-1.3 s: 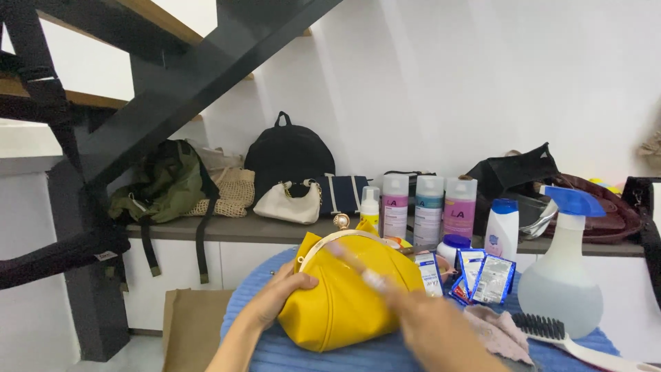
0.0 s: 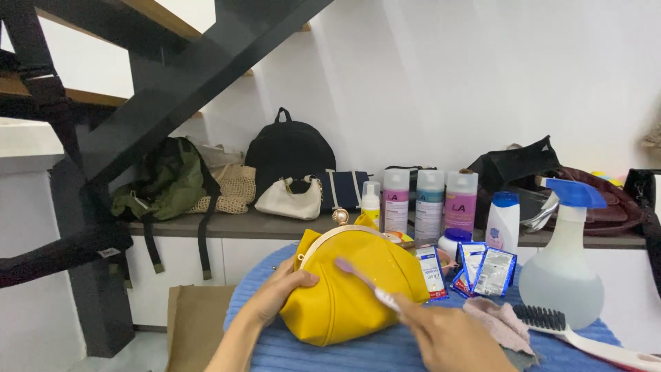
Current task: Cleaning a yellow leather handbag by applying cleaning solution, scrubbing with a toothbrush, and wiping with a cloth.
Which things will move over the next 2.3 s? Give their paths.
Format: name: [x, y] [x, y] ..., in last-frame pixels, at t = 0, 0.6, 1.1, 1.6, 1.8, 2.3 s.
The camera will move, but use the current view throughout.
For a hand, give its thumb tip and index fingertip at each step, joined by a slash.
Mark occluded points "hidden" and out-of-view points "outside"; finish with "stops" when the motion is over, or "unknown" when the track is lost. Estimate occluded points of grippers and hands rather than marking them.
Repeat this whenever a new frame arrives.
pink and white toothbrush: [379, 293] [413, 267] [411, 279] [411, 281] [387, 310] [372, 300]
right hand: [417, 316]/[394, 287] [436, 294]/[425, 270] [443, 308]/[420, 284] [439, 311]/[429, 295] [419, 346]/[398, 314] [397, 329]/[381, 299]

